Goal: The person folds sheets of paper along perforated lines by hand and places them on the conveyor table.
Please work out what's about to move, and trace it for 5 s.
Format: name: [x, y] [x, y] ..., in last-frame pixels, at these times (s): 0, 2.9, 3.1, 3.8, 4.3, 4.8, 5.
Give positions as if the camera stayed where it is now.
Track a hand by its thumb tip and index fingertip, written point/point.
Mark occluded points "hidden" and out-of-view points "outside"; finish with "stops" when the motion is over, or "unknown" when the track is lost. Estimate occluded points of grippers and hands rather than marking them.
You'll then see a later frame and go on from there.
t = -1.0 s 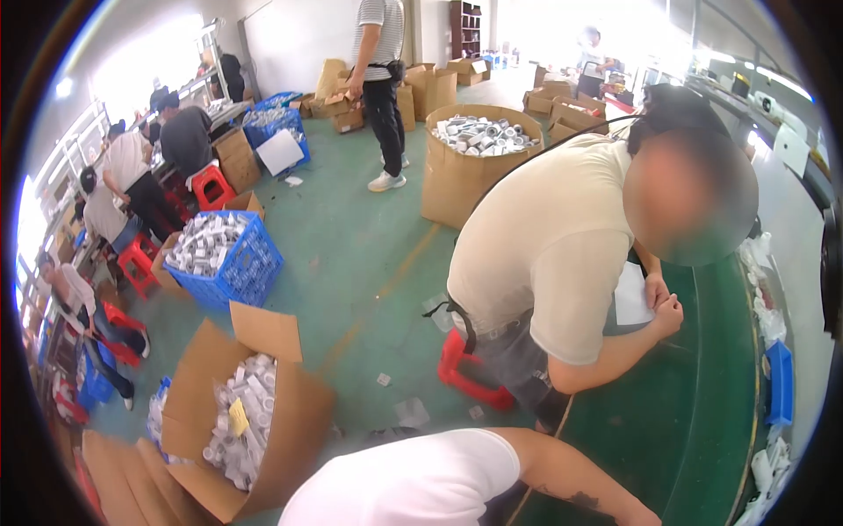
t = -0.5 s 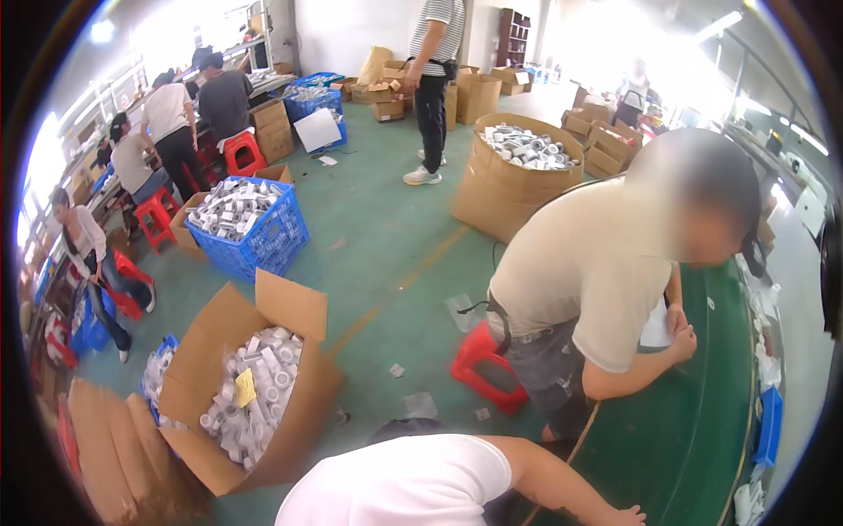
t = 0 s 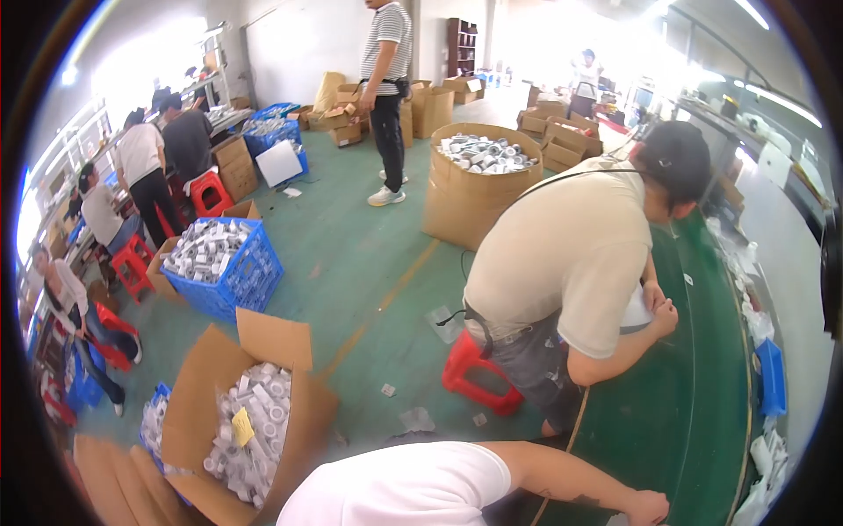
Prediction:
white perforated paper sheet: hidden hidden [633, 520] [657, 510] [654, 517] [648, 517] [661, 521]

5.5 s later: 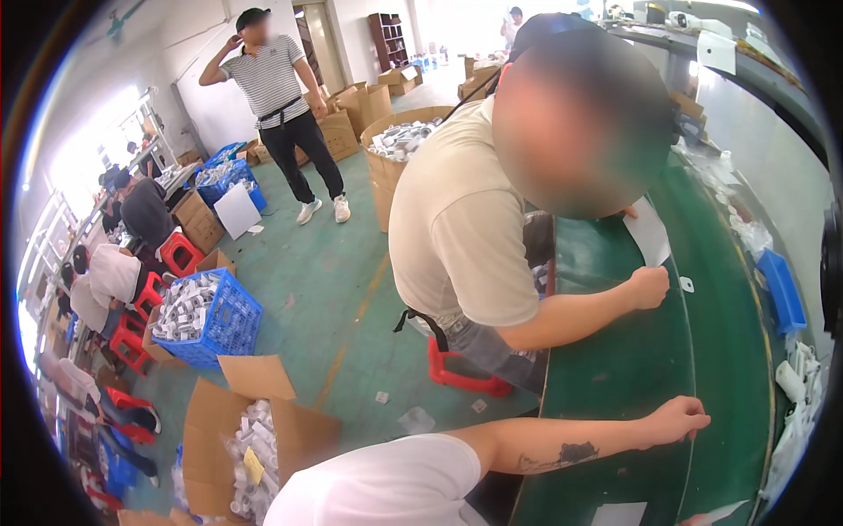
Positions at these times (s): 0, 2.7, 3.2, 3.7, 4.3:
white perforated paper sheet: [715, 514] hidden hidden hidden [659, 502]

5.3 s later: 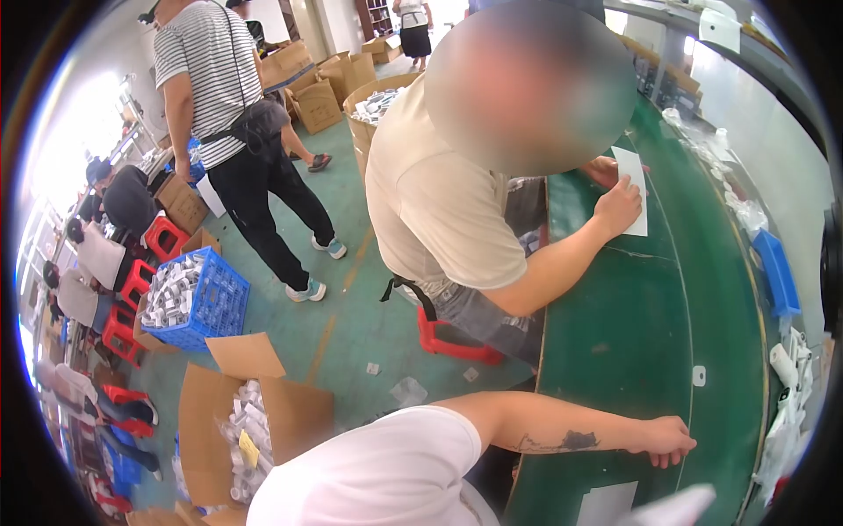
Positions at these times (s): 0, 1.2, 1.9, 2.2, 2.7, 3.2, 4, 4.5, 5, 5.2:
white perforated paper sheet: [677, 508] outside [647, 494] [644, 497] [641, 501] [647, 497] [650, 497] [646, 497] [650, 501] [647, 513]
right hand: [678, 514]/[671, 507] [683, 507]/[669, 515] [657, 506]/[660, 515] [657, 497]/[660, 506] [659, 496]/[661, 500] [662, 496]/[663, 501] stops

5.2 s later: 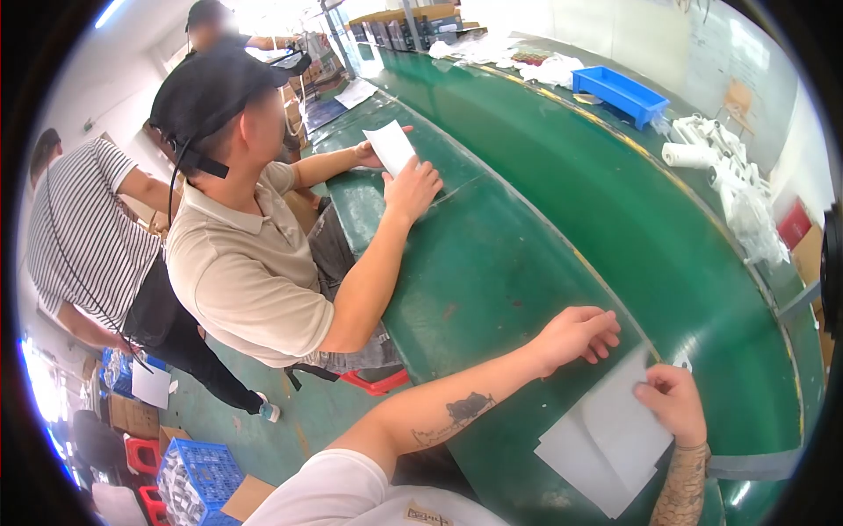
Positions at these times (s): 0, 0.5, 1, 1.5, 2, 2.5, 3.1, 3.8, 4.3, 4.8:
white perforated paper sheet: [624, 418] [611, 406] [613, 408] [624, 439] [611, 416] [611, 406] [607, 414] stops

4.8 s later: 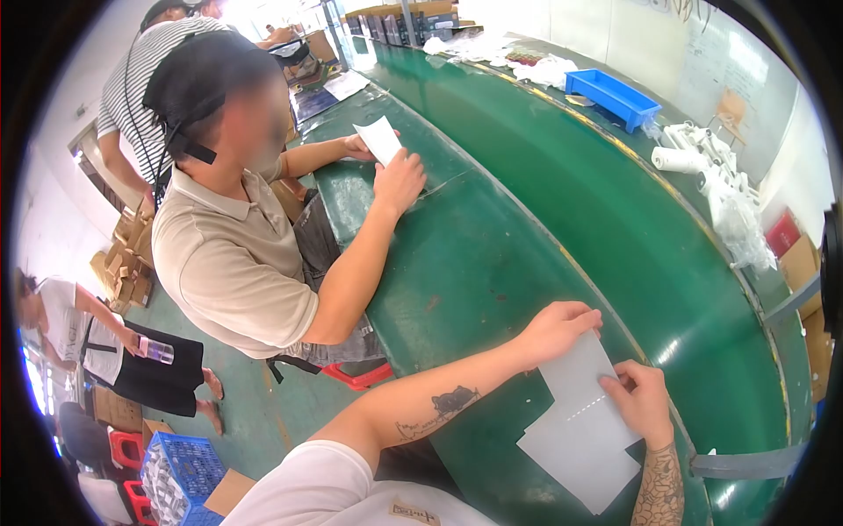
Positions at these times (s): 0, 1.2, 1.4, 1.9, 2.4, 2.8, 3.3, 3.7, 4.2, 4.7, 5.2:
white perforated paper sheet: [589, 405] [589, 402] [588, 402] [589, 401] [587, 401] [586, 403] [586, 402] [585, 403] [585, 402] [594, 401] [609, 381]
left hand: [596, 312]/[596, 329] [594, 309]/[596, 331] [594, 310]/[596, 332] [594, 309]/[596, 330] [595, 310]/[596, 331] [595, 311]/[595, 331] [597, 311]/[596, 331] [596, 311]/[596, 332] [596, 312]/[597, 332] [594, 303]/[596, 324] [582, 279]/[608, 312]

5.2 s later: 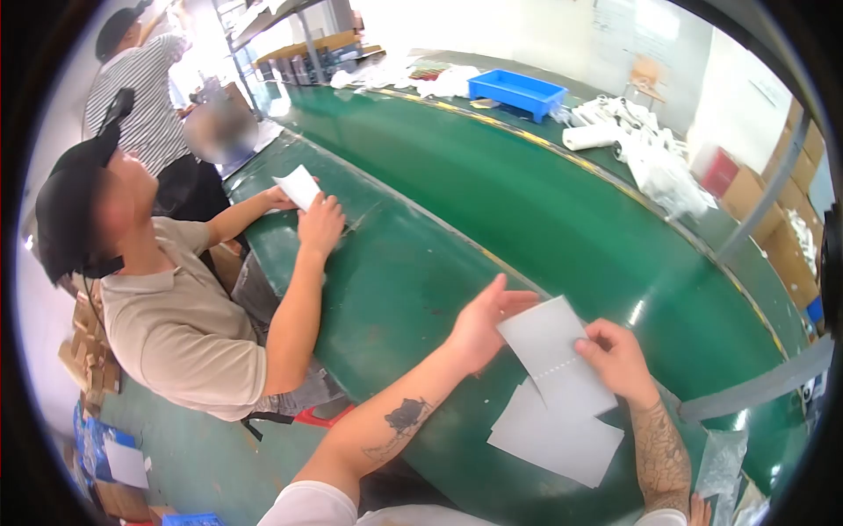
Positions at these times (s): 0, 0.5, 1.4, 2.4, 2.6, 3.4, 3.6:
white perforated paper sheet: [557, 362] [555, 373] [560, 393] [553, 397] [562, 392] [554, 395] [551, 400]
left hand: [502, 275]/[538, 298] [501, 278]/[540, 300] [544, 322]/[550, 324] [550, 349]/[546, 341] [545, 337]/[544, 336] [540, 337]/[538, 341] [540, 335]/[537, 335]
right hand: [579, 343]/[583, 347] [575, 344]/[575, 346] [568, 361]/[570, 356] [567, 341]/[567, 332] [568, 337]/[567, 333] [557, 331]/[558, 326] [556, 330]/[557, 325]

